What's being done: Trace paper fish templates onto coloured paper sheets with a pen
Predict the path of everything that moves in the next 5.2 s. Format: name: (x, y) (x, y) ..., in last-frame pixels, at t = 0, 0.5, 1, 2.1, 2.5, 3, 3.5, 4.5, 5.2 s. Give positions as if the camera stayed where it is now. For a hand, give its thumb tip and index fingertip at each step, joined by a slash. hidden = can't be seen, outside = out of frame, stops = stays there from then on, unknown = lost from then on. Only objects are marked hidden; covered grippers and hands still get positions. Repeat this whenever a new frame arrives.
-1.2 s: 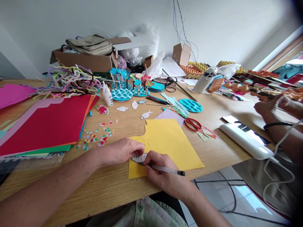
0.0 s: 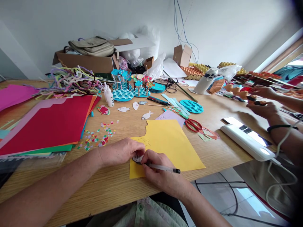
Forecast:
pen with black ends: (162, 168) (167, 168) (169, 164) (177, 165) (175, 164) (176, 165) (162, 170) (158, 171) (157, 172)
long white paper fish template: (138, 158) (140, 159) (144, 158) (139, 134) (135, 119) (133, 121) stops
left hand: (139, 155)/(140, 163) (141, 154)/(140, 160) (136, 156)/(142, 159) (133, 136)/(134, 135) (135, 119)/(133, 119) (128, 152)/(133, 151) (131, 167)/(134, 157) (133, 166)/(134, 156) (132, 165)/(135, 156)
right hand: (147, 166)/(144, 167) (152, 168)/(151, 170) (159, 156)/(153, 152) (164, 154)/(161, 150) (161, 152)/(155, 153) (160, 158)/(159, 159) (151, 163)/(148, 162) (148, 163)/(144, 164) (147, 163)/(144, 164)

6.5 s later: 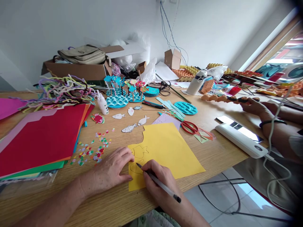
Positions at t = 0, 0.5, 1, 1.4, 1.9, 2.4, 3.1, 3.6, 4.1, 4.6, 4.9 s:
right hand: (147, 173)/(143, 175) (148, 175)/(144, 178) (150, 180)/(147, 182) (147, 173)/(144, 175) (148, 177)/(145, 178) (150, 179)/(147, 181) (146, 173)/(143, 175) (148, 176)/(145, 178) (149, 179)/(147, 181) (149, 177)/(146, 179) (146, 177)/(144, 180)

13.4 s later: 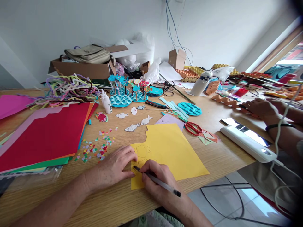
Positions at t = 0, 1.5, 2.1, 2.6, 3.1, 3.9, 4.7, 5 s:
pen with black ends: (157, 180) (158, 181) (210, 189) (210, 190) (194, 170) (170, 126) (173, 125) (172, 126)
long white paper fish template: (132, 127) (132, 127) (132, 127) (132, 127) (132, 127) (135, 126) (145, 121) (148, 119)
left hand: (132, 174)/(135, 165) (133, 173)/(135, 165) (131, 163)/(132, 160) (119, 137)/(120, 140) (122, 130)/(125, 127) (131, 130)/(132, 127) (149, 120)/(147, 118) (148, 124)/(148, 119)
right hand: (147, 175)/(142, 177) (147, 176)/(143, 178) (184, 171)/(181, 174) (196, 180)/(191, 177) (187, 166)/(180, 167) (162, 119)/(158, 123) (165, 119)/(161, 122) (164, 120)/(160, 123)

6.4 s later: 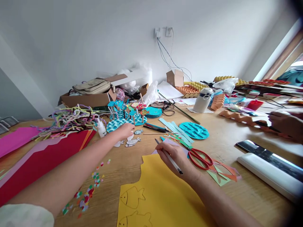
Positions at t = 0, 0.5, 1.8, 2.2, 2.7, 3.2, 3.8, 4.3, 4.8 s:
pen with black ends: (169, 156) (167, 159) (165, 211) outside outside (161, 150) (169, 154) (165, 158) (165, 159)
blue-grey paper fish template: (138, 132) (139, 132) (129, 204) outside outside (130, 134) (126, 128) hidden hidden
small white paper fish template: (118, 144) (118, 144) (118, 144) (118, 144) (118, 144) (118, 144) (118, 144) (123, 139) (130, 135)
left hand: (135, 133)/(135, 129) (140, 132)/(139, 129) (120, 205)/(135, 192) outside outside (133, 138)/(132, 134) (130, 131)/(130, 128) (126, 143)/(126, 139) (133, 141)/(133, 138)
right hand: (159, 149)/(156, 153) (159, 152)/(155, 155) (147, 202)/(147, 198) outside outside (154, 145)/(151, 145) (161, 146)/(157, 148) (158, 149)/(153, 153) (159, 150)/(153, 154)

